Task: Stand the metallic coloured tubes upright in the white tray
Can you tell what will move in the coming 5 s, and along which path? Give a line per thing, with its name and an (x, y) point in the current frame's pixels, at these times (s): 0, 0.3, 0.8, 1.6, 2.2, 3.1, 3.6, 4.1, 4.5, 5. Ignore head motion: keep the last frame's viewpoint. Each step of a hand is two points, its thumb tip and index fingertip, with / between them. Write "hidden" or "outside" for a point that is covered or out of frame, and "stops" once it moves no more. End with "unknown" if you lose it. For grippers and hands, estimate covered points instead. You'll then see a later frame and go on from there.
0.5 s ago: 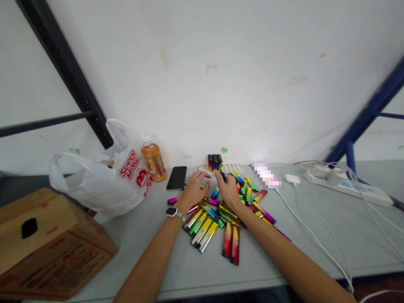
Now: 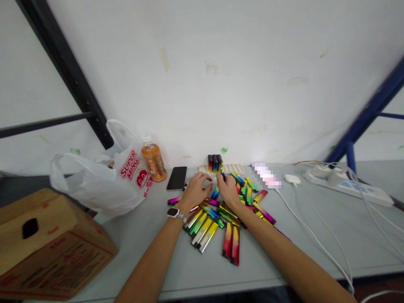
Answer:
blue and gold metallic tube: (223, 177) (222, 172) (215, 164) (217, 164) stops
blue and gold metallic tube: (216, 193) (216, 193) (215, 189) (204, 176) (208, 173) (210, 176) (210, 175) (205, 170) (205, 164) (205, 164)
left hand: (211, 184)/(212, 183) (215, 189)/(213, 188) (217, 192)/(211, 190) (209, 178)/(208, 175) (212, 176)/(212, 173) (206, 178)/(211, 179) (208, 180)/(213, 177) (206, 170)/(206, 167) (206, 161)/(209, 159) (205, 158)/(209, 157)
right hand: (216, 173)/(218, 183) (215, 172)/(215, 174) (212, 166)/(210, 162) (209, 163)/(209, 163) (209, 171)/(207, 176) (213, 174)/(215, 186) (215, 174)/(216, 185) (214, 171)/(213, 173) (216, 173)/(214, 176) (216, 174)/(213, 180)

